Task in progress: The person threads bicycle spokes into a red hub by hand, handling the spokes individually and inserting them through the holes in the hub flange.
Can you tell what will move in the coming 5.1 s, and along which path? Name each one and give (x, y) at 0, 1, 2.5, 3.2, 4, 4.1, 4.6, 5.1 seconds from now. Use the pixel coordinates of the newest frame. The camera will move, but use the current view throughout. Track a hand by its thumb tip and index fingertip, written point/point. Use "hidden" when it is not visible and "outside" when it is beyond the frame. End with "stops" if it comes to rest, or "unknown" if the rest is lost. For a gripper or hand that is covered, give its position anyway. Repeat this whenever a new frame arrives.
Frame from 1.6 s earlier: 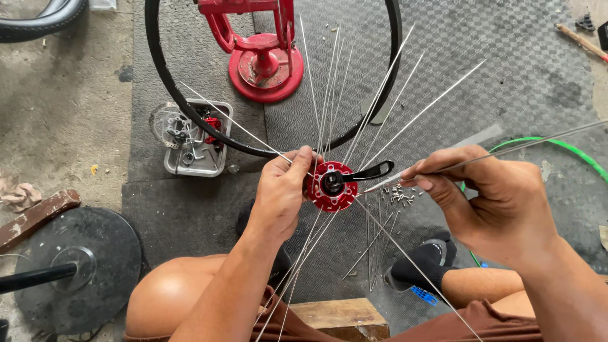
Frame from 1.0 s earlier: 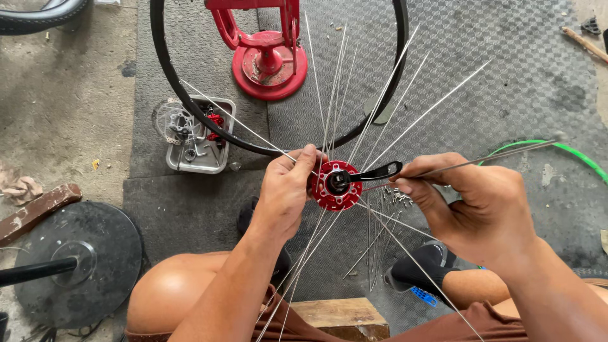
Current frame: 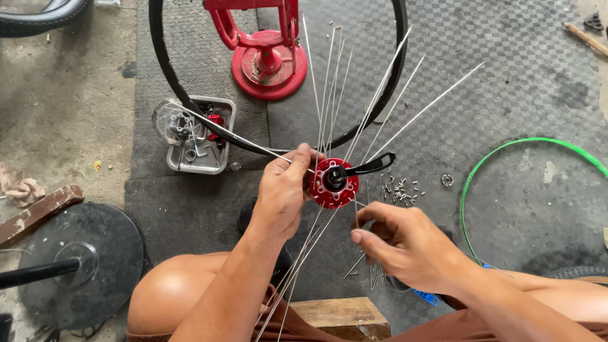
red bicycle hub with spokes and black skewer: (333, 183) (338, 193) (352, 166) (317, 154) (292, 173) (290, 176) (286, 182) (307, 166)
bunch of silver spokes: (375, 271) (375, 271) (375, 271) (375, 271) (374, 229) (375, 229) (377, 235) (376, 244)
left hand: (303, 148)/(321, 160) (307, 155)/(325, 170) (331, 169)/(334, 171) (288, 164)/(298, 164) (264, 178)/(280, 173) (264, 181)/(277, 177) (271, 187)/(278, 177) (277, 177)/(290, 163)
right hand: (356, 236)/(358, 232) (363, 207)/(355, 201) (371, 177)/(358, 190) (376, 219)/(375, 209) (360, 231)/(377, 232) (363, 230)/(377, 230) (372, 228)/(378, 229) (375, 227)/(376, 224)

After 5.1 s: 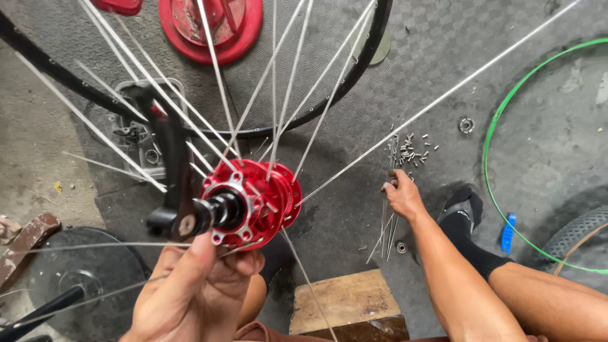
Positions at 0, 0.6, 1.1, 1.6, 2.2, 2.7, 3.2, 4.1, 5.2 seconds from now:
red bicycle hub with spokes and black skewer: (247, 204) (285, 214) (306, 220) (336, 201) (359, 207) (363, 216) (361, 215) (355, 215) (355, 218)
bunch of silver spokes: (390, 198) (393, 180) (600, 195) outside hidden (464, 248) outside outside outside
left hand: (199, 240)/(216, 210) (238, 246)/(254, 238) (271, 242)/(286, 228) (305, 225)/(320, 207) (331, 227)/(341, 212) (332, 232)/(346, 222) (326, 235)/(340, 223) (318, 233)/(332, 221) (318, 234)/(333, 225)
right hand: (387, 182)/(389, 178) (384, 177)/(384, 173) outside outside (528, 320)/(581, 313) (460, 296)/(466, 271) (503, 259)/(510, 249) (489, 244)/(510, 239) (483, 243)/(502, 245)

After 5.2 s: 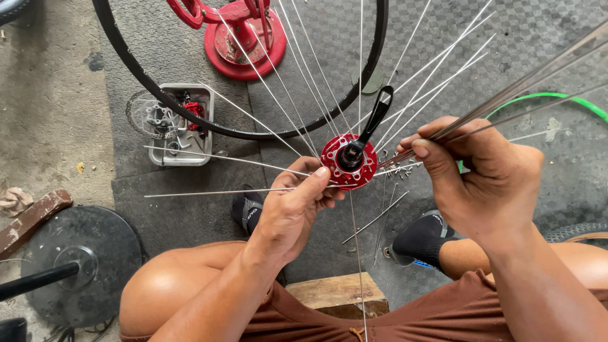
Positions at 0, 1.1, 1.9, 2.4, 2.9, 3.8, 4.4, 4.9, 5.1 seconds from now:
red bicycle hub with spokes and black skewer: (349, 161) (354, 166) (342, 160) (326, 147) (326, 155) (332, 160) (343, 149) (345, 153) (341, 154)
bunch of silver spokes: (485, 110) (415, 164) (414, 159) (464, 180) (517, 145) (493, 135) (357, 108) (355, 123) (468, 154)
left hand: (324, 170)/(332, 170) (330, 175)/(340, 174) (317, 166)/(327, 165) (300, 152)/(308, 153) (298, 151)/(305, 156) (305, 153)/(312, 161) (314, 134)/(326, 141) (316, 136)/(326, 145) (313, 136)/(324, 146)
right hand: (420, 140)/(429, 140) (402, 175)/(399, 163) (411, 179)/(417, 98) (462, 205)/(461, 142) (468, 161)/(470, 150) (424, 150)/(424, 147) (368, 145)/(370, 133) (379, 158)/(375, 145) (450, 147)/(431, 144)

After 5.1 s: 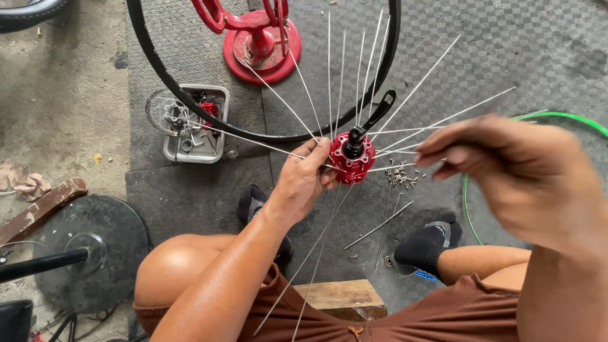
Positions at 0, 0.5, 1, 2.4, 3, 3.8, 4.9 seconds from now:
red bicycle hub with spokes and black skewer: (351, 157) (352, 161) (351, 160) (346, 160) (343, 150) (345, 170) (329, 166)
bunch of silver spokes: (465, 152) (505, 142) (479, 121) (447, 113) (554, 125) outside (439, 99)
left hand: (325, 139)/(334, 149) (324, 140)/(332, 155) (324, 139)/(331, 156) (320, 140)/(331, 153) (322, 126)/(329, 136) (327, 136)/(333, 150) (310, 137)/(320, 144)
right hand: (449, 146)/(432, 143) (491, 134)/(480, 125) (434, 134)/(429, 129) (434, 151)/(426, 140) (546, 125)/(533, 108) (481, 145)/(462, 135) (432, 166)/(423, 155)

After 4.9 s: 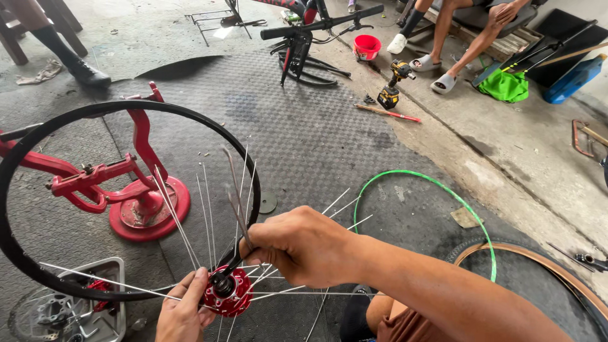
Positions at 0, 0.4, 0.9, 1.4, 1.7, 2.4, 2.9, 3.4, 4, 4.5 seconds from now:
red bicycle hub with spokes and black skewer: (227, 290) (232, 281) (233, 282) (231, 280) (226, 276) (227, 278) (218, 273) (210, 276) (212, 287) (217, 292)
bunch of silver spokes: (241, 219) (271, 232) (280, 196) (299, 237) (217, 272) (217, 277) (270, 320) (259, 306) (273, 281) (358, 232)
left hand: (200, 273)/(213, 275) (205, 264)/(218, 268) (210, 262)/(223, 269) (204, 258)/(218, 268) (200, 257)/(216, 265) (201, 258)/(215, 270) (189, 259)/(205, 266) (181, 261)/(194, 266) (185, 260)/(201, 268) (194, 261)/(210, 275)
right hand: (259, 258)/(247, 254) (261, 246)/(249, 242) (265, 252)/(256, 249) (278, 250)/(273, 246) (246, 292)/(237, 277) (256, 271)/(242, 262) (293, 312)/(289, 292) (281, 311)/(275, 278) (297, 286)/(290, 254) (351, 242)/(340, 245)

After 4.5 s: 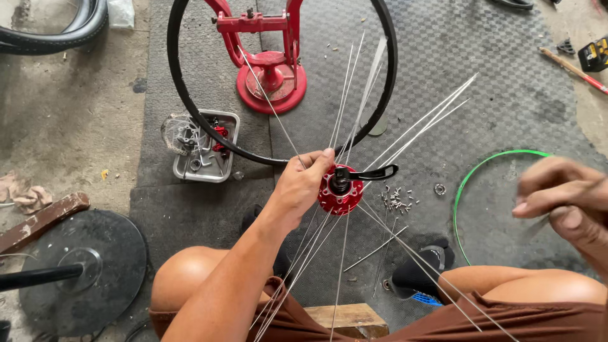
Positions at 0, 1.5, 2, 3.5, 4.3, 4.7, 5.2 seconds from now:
red bicycle hub with spokes and black skewer: (339, 189) (342, 195) (342, 196) (342, 193) (327, 188) (320, 203) (332, 189)
bunch of silver spokes: (561, 209) (454, 169) (383, 155) (391, 182) hidden hidden hidden
left hand: (330, 150)/(338, 170) (335, 156)/(341, 177) (334, 157)/(342, 178) (332, 154)/(339, 176) (315, 156)/(319, 170) (301, 172)/(307, 187) (320, 160)/(323, 178)
right hand: (544, 215)/(513, 212) (416, 184)/(413, 182) (365, 190)/(363, 178) (385, 203)/(389, 179) (388, 236)/(397, 239) (378, 251)/(386, 257) (384, 253)/(388, 256)

